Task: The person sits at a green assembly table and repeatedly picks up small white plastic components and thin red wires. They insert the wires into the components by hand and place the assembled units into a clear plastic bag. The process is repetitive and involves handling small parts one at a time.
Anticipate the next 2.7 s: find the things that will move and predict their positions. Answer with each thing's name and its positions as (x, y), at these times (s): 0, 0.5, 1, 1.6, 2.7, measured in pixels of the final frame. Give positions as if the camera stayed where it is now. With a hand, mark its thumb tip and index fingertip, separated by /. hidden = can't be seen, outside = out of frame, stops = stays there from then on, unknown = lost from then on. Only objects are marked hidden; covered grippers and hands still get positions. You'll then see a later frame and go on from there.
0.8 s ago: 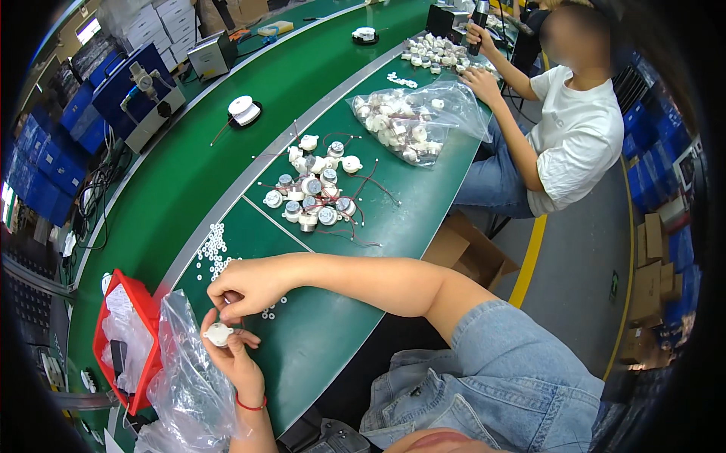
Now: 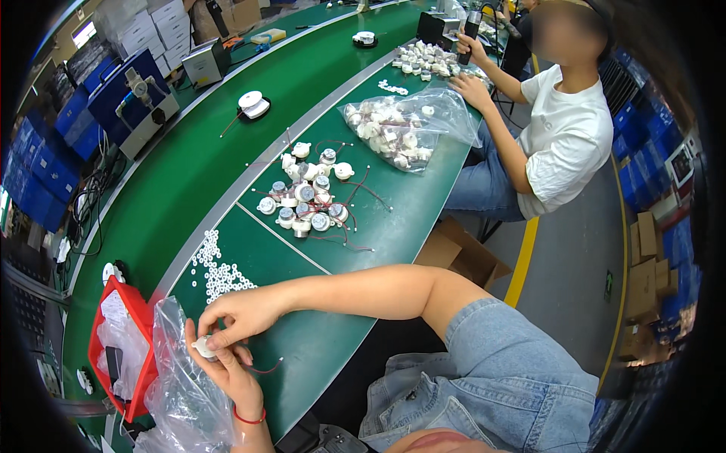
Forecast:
white plastic motor component with red wire: (205, 347) (207, 339) (198, 248) (212, 220) (239, 245)
left hand: (211, 344)/(192, 321) (216, 341)/(186, 323) (232, 336)/(236, 317) (292, 271)/(304, 260) (317, 276)/(328, 270)
right hand: (208, 345)/(212, 347) (215, 356)/(205, 338) (196, 262)/(188, 246) (216, 211)/(209, 213) (227, 240)/(242, 238)

